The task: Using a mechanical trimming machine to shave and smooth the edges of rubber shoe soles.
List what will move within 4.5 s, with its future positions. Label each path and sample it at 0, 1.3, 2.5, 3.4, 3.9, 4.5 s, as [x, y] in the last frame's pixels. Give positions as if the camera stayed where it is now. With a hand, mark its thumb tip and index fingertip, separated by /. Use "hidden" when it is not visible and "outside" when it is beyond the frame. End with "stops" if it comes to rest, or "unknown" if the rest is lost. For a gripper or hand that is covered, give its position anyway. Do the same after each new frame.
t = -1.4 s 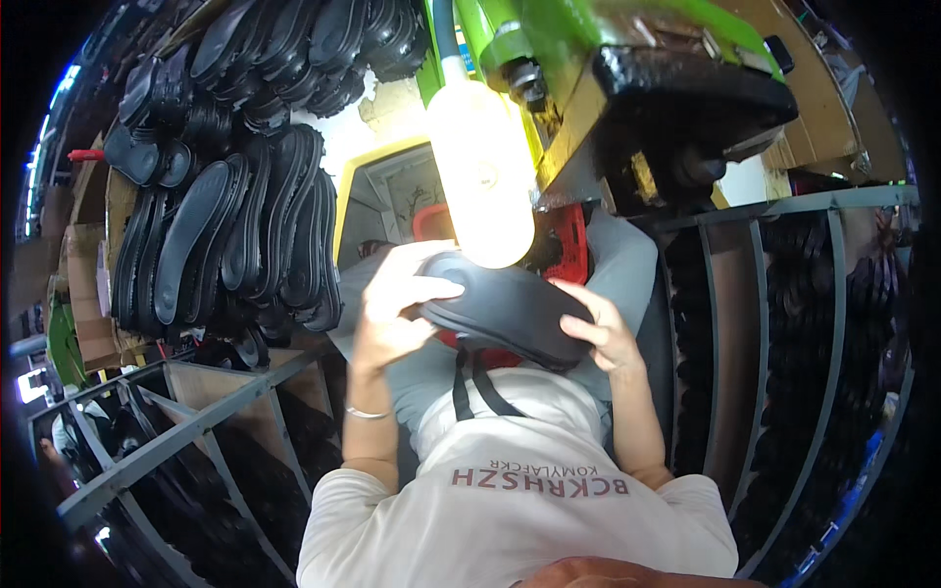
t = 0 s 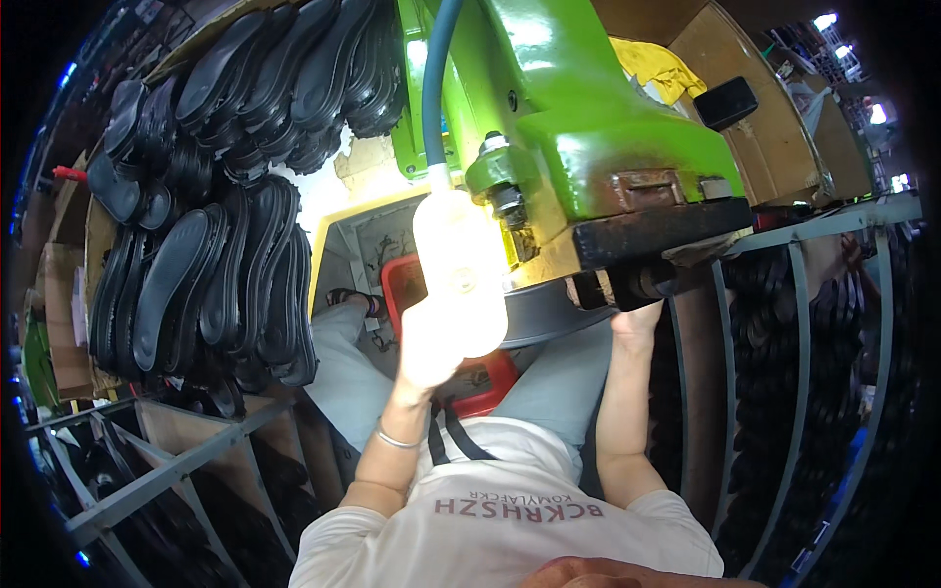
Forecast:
black rubber shoe sole: [541, 313] [574, 320] [543, 345] [673, 142] [667, 142] [659, 141]
black rubber shoe sole: [171, 287] [171, 287] [171, 287] [162, 276] [168, 296] [516, 350]
left hand: [485, 322]/[479, 300] [496, 322]/[487, 299] [525, 315]/[514, 295] [172, 334]/[138, 319] [176, 350]/[139, 346] [508, 333]/[499, 315]
right hand: [630, 257]/[639, 229] [637, 319]/[636, 300] [526, 302]/[552, 282] [643, 171]/[661, 171] [521, 276]/[518, 273] [525, 390]/[524, 351]

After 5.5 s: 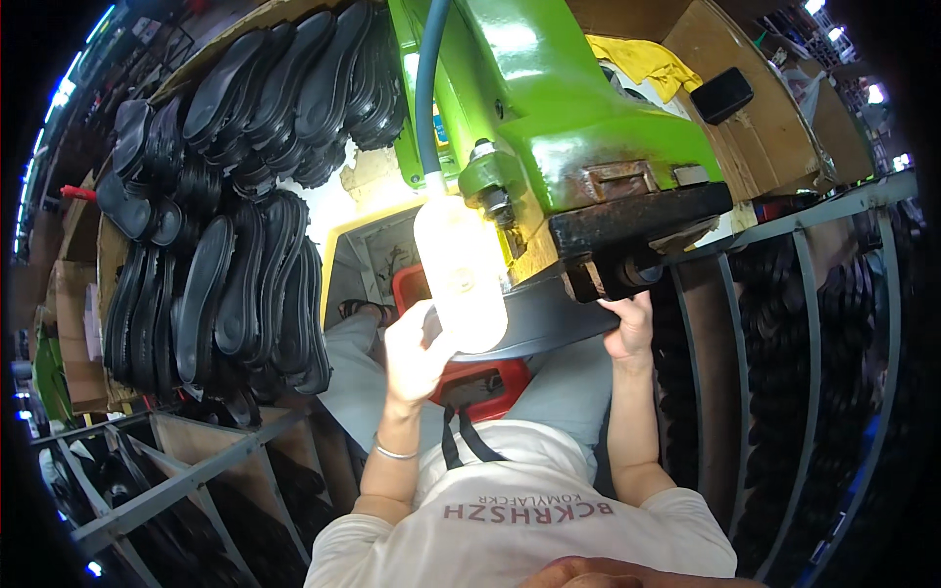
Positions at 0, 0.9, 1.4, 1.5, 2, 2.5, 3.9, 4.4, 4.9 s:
black rubber shoe sole: [529, 319] [514, 352] [552, 354] [568, 350] [548, 336] [522, 360] [501, 349] [554, 348] [576, 317]
left hand: [461, 330]/[455, 304] [502, 318]/[493, 305] [496, 326]/[489, 315] [502, 331]/[497, 315] [522, 308]/[521, 288] [493, 321]/[473, 294] [485, 378]/[476, 360] [530, 314]/[521, 303] [515, 313]/[498, 301]
right hand: [603, 292]/[612, 260] [508, 418]/[504, 391] [584, 420]/[580, 391] [625, 389]/[625, 363] [543, 387]/[538, 363] [531, 426]/[522, 403] [507, 306]/[534, 250] [571, 394]/[572, 372] [644, 282]/[648, 264]

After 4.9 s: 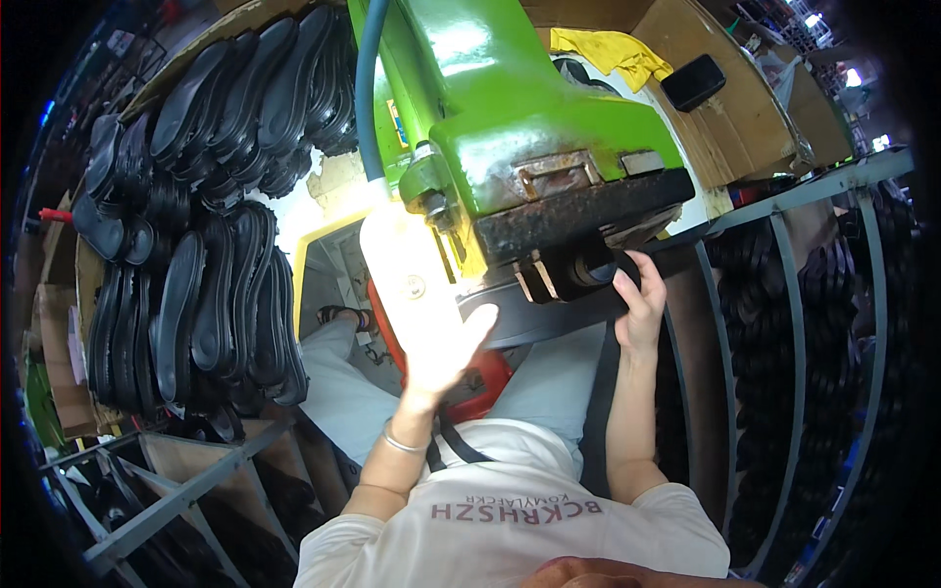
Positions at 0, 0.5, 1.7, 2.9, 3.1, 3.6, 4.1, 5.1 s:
black rubber shoe sole: [547, 313] [462, 341] [635, 139] hidden hidden hidden hidden hidden
black rubber shoe sole: [179, 315] [179, 315] [167, 312] [493, 350] [519, 353] [534, 355] [502, 317] [516, 352]
left hand: [483, 313]/[466, 302] [411, 386]/[395, 368] [190, 370]/[162, 366] [462, 371]/[443, 309] [516, 347]/[492, 308] [484, 320]/[476, 316] [435, 330]/[428, 310] [472, 330]/[461, 309]
right hand: [615, 274]/[619, 255] [497, 298]/[516, 255] [630, 163]/[656, 153] [537, 363]/[533, 338] [524, 396]/[525, 367] [555, 402]/[557, 363] [586, 288]/[597, 257] [559, 401]/[558, 384]

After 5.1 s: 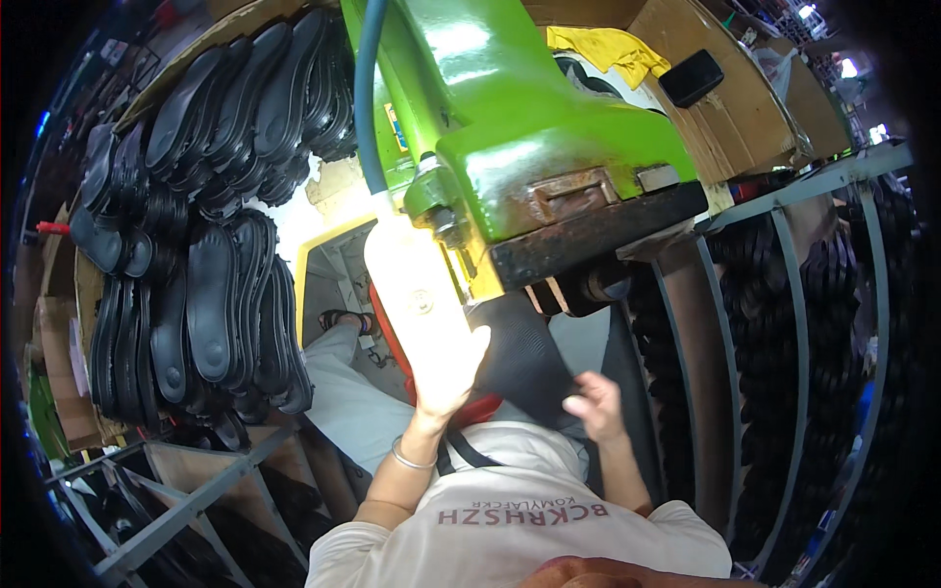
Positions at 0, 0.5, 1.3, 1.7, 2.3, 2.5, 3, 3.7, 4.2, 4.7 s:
black rubber shoe sole: [525, 357] [527, 328] [510, 350] [756, 135] [680, 139] stops
black rubber shoe sole: [210, 301] [210, 301] [210, 301] [212, 297] [476, 379] [522, 351] [563, 334] [425, 356] [532, 349] [527, 325]
left hand: [479, 335]/[468, 314] [456, 332]/[440, 303] [499, 400]/[490, 386] [222, 340]/[194, 334] [449, 398]/[418, 334] [509, 333]/[501, 318] [495, 318]/[485, 302] [379, 367]/[369, 345] [503, 308]/[495, 298] [458, 340]/[443, 313]
right hand: [566, 403]/[565, 386] [605, 258]/[604, 242] [486, 313]/[508, 250] [706, 187]/[726, 181] [533, 360]/[522, 324] [532, 397]/[526, 367] [625, 342]/[618, 305] [510, 303]/[519, 264] [523, 389]/[523, 350] [591, 290]/[596, 269]

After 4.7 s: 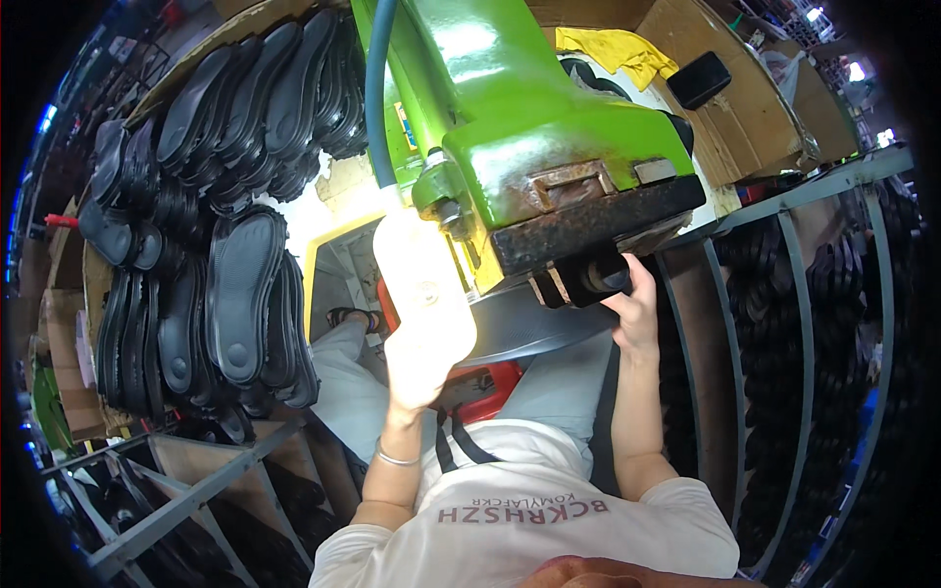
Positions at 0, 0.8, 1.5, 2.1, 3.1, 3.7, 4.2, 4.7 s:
black rubber shoe sole: [532, 323] [502, 346] [682, 144] stops
black rubber shoe sole: [243, 297] [243, 297] [246, 291] [541, 342] [493, 334] [530, 314] [484, 351] [495, 359]
left hand: [463, 338]/[448, 310] [502, 384]/[489, 361] [258, 355]/[208, 336] [519, 323]/[507, 303] [414, 359]/[401, 338] [469, 317]/[449, 313] [442, 398]/[438, 376] [474, 339]/[465, 329]
right hand: [596, 289]/[601, 268] [493, 322]/[514, 270] [620, 188]/[640, 185] [550, 380]/[552, 341] [562, 302]/[573, 265] [616, 268]/[628, 246] [519, 299]/[527, 264] [531, 293]/[543, 278]

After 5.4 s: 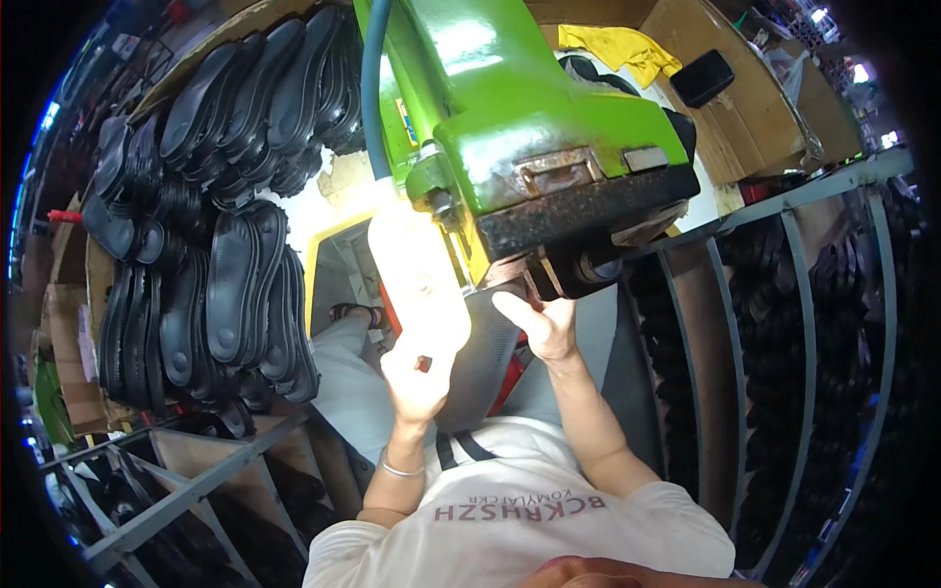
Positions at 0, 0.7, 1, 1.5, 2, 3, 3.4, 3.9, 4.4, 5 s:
black rubber shoe sole: [478, 357] [559, 314] [514, 316] [471, 353] [524, 300] [497, 343] [524, 342] [490, 324] [486, 333] [670, 151]
left hand: [455, 336]/[450, 327] [486, 316]/[476, 312] [431, 318]/[419, 290] [430, 395]/[423, 384] [459, 313]/[459, 293] [503, 334]/[493, 310] [484, 309]/[474, 307] [405, 344]/[390, 317] [453, 390]/[436, 383] [246, 328]/[214, 321]
right hand: [503, 294]/[515, 277] [630, 293]/[635, 272] [590, 249]/[589, 234] [483, 308]/[497, 260] [608, 227]/[610, 221] [502, 318]/[529, 276] [557, 375]/[558, 363] [554, 277]/[573, 258] [472, 327]/[509, 281] [680, 165]/[692, 164]

